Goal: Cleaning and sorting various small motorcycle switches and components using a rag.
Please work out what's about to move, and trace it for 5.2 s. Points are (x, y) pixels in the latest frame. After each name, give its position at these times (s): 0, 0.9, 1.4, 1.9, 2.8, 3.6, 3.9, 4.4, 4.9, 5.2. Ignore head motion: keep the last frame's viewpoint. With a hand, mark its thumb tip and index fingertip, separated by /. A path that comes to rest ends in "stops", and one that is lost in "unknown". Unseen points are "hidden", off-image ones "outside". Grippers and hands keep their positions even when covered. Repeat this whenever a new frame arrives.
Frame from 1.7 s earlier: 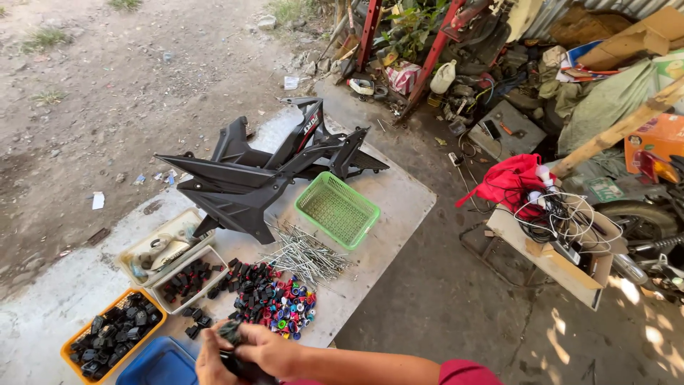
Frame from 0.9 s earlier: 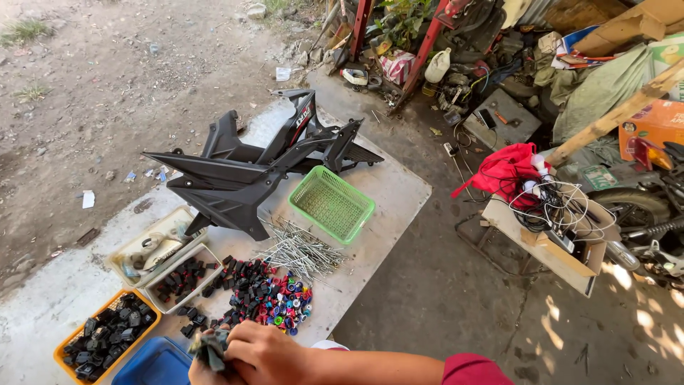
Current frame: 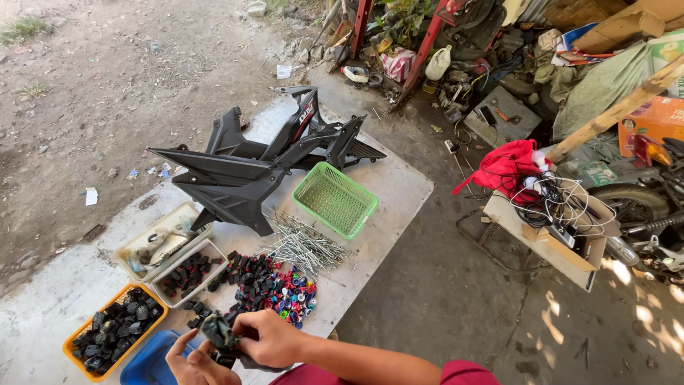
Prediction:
blue-grey rag: (219, 333) outside (237, 383) outside outside (286, 339) (320, 303) (339, 286) (319, 290) (312, 296)
chunky black switch: (222, 355) outside (147, 382) outside hidden hidden hidden hidden hidden hidden
black switch with red button: hidden hidden hidden hidden hidden (276, 339) (306, 296) (317, 273) (301, 277) (295, 289)
left hand: (194, 358)/(194, 336) outside (148, 382)/(141, 380) outside (215, 367)/(218, 368) (281, 351)/(275, 333) (309, 303)/(312, 293) (318, 282)/(324, 274) (298, 288)/(306, 280) (292, 298)/(301, 290)
right hand: (241, 345)/(235, 343) (295, 371)/(281, 368) (244, 364)/(235, 368) (261, 371)/(253, 372) (255, 381)/(258, 374) (282, 344)/(279, 331) (319, 301)/(310, 292) (334, 283)/(331, 275) (315, 289)/(312, 281) (308, 299)/(305, 291)

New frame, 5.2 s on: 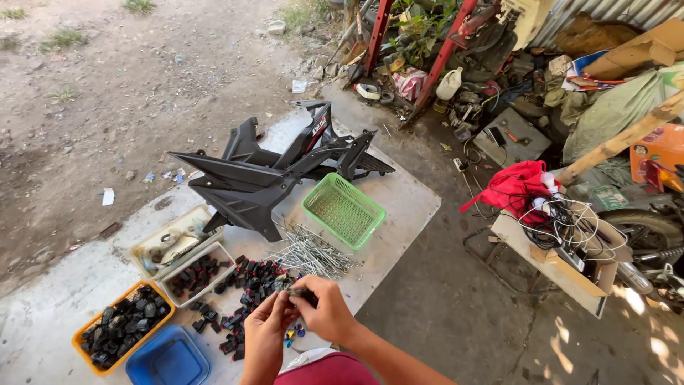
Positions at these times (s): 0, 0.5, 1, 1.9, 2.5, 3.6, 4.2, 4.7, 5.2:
blue-grey rag: (298, 296) (291, 306) (274, 317) (232, 368) (171, 377) (224, 375) (243, 357) (278, 360) (227, 348)
black switch with red button: hidden hidden hidden hidden hidden (194, 355) (274, 334) (279, 359) (225, 331)
left hand: (281, 299)/(290, 292) (274, 306)/(277, 295) (249, 307)/(263, 300) (208, 356)/(233, 335) (146, 375)/(167, 360) (200, 365)/(191, 356) (280, 340)/(278, 327) (280, 367)/(281, 348) (232, 344)/(235, 323)
right hand: (294, 298)/(292, 291) (284, 308)/(284, 303) (270, 319)/(267, 312) (225, 365)/(218, 362) outside (241, 346)/(237, 341) (286, 344)/(285, 339) (276, 361)/(269, 356) (235, 359)/(218, 344)

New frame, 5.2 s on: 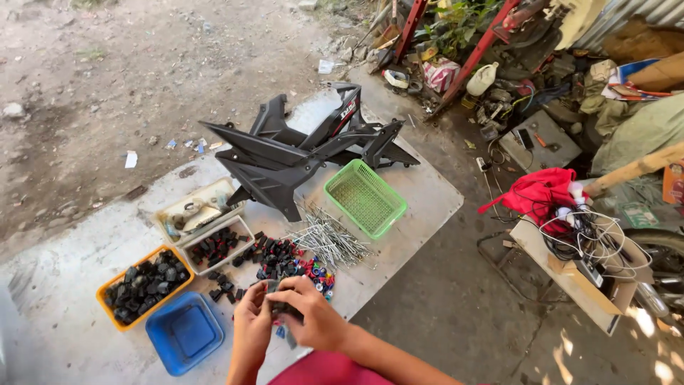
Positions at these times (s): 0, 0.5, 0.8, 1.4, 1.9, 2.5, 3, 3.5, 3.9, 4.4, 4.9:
blue-grey rag: (280, 304) (294, 307) (293, 321) (270, 350) (239, 375) (254, 351) (260, 341) (265, 341) (273, 342) (264, 339) (275, 343)
black switch with red button: (267, 291) (275, 287) hidden hidden hidden hidden (218, 314) hidden hidden hidden hidden
black switch with red button: hidden hidden hidden hidden hidden hidden hidden hidden (221, 291) (226, 312) (264, 347)
left hand: (274, 304)/(275, 285) (277, 295)/(283, 280) (267, 305)/(269, 294) (254, 334)/(258, 317) (206, 350)/(231, 349) (228, 345)/(241, 344) (219, 313)/(228, 310) (210, 293)/(213, 296) (228, 286)/(222, 294) (231, 303)/(227, 307) (270, 349)/(264, 337)
right hand: (286, 315)/(273, 300) (292, 304)/(283, 293) (285, 312)/(282, 302) (265, 344)/(255, 338) (224, 372)/(216, 374) (250, 343)/(241, 335) (269, 330)/(260, 337) (280, 324)/(278, 332) (283, 325)/(281, 331) (276, 320)/(272, 317) (269, 341)/(262, 340)

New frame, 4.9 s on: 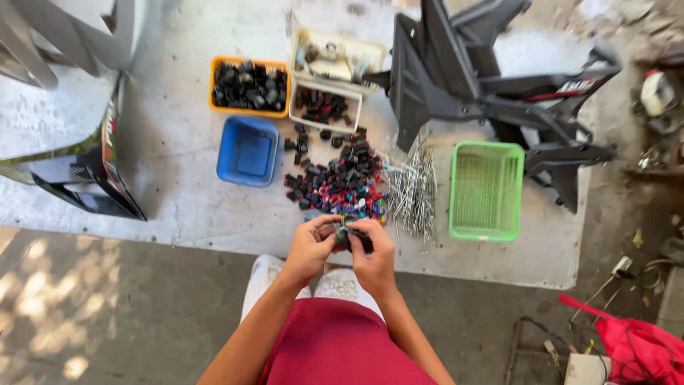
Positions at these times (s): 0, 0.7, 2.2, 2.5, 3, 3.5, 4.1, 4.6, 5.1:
blue-grey rag: (354, 238) (317, 246) (299, 251) (322, 234) (330, 228) (336, 206) (342, 205) (333, 191) (328, 197)
black switch with red button: (338, 226) (329, 208) (285, 221) (295, 181) (305, 141) (311, 117) hidden hidden hidden
black switch with red button: hidden hidden hidden hidden hidden hidden (341, 160) (330, 186) (325, 196)
left hand: (341, 233)/(343, 217) (329, 216)/(332, 200) (248, 169)/(275, 197) (289, 223)/(312, 161) (336, 261)/(321, 176) (318, 114)/(317, 119) (348, 162)/(343, 157) (331, 189)/(335, 183) (327, 198)/(331, 189)
right hand: (349, 231)/(346, 226) (330, 233)/(323, 228) (305, 238)/(297, 231) (320, 221)/(311, 214) (326, 222)/(319, 216) (367, 184)/(360, 184) (369, 185)/(363, 187) (334, 191)/(334, 183) (325, 197)/(329, 188)

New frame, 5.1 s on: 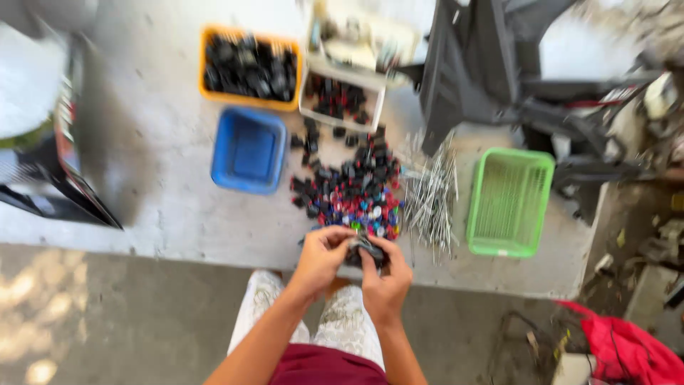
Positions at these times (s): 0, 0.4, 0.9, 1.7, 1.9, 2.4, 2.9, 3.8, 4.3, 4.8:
blue-grey rag: (362, 252) (379, 279) (381, 261) (388, 305) (386, 326) (399, 320) (395, 311) (396, 306) (387, 327) (413, 328)
black switch with red button: (351, 242) (361, 237) (371, 219) (384, 278) (381, 284) (380, 263) (383, 264) (376, 268) (389, 285) (389, 276)
left hand: (353, 244)/(359, 233) (358, 251)/(363, 228) (359, 234)/(363, 218) (370, 279)/(374, 267) (373, 290)/(377, 272) (369, 274)/(378, 254) (375, 265)/(385, 247) (385, 279)/(388, 265) (388, 299)/(396, 270) (380, 287)/(391, 274)
right hand: (359, 252)/(365, 242) (370, 282)/(379, 260) (389, 255)/(395, 241) (390, 304)/(391, 284) (391, 317)/(393, 297) (398, 312)/(401, 300) (406, 298)/(409, 292) (400, 295)/(399, 287) (397, 315)/(397, 301) (405, 322)/(419, 299)

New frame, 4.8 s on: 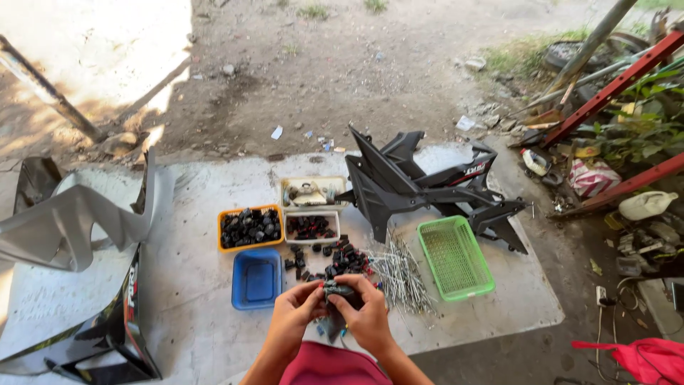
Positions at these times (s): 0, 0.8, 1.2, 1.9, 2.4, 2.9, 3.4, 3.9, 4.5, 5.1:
blue-grey rag: (339, 302) (333, 290) (325, 300) (321, 307) (317, 304) (317, 304) (326, 293) (324, 275) (301, 301) (316, 293)
black switch with red button: (325, 288) hidden hidden hidden (293, 267) hidden hidden hidden hidden hidden
black switch with red button: hidden hidden hidden hidden hidden hidden (305, 253) (312, 273) (298, 285) (313, 287)
right hand: (333, 299)/(335, 283) (339, 289)/(337, 280) (329, 297)/(322, 291) (316, 313)/(311, 303) (328, 289)/(325, 283) (337, 287)/(331, 284) (335, 281)/(331, 276) (326, 274)/(325, 267) (298, 304)/(297, 299) (315, 294)/(312, 286)

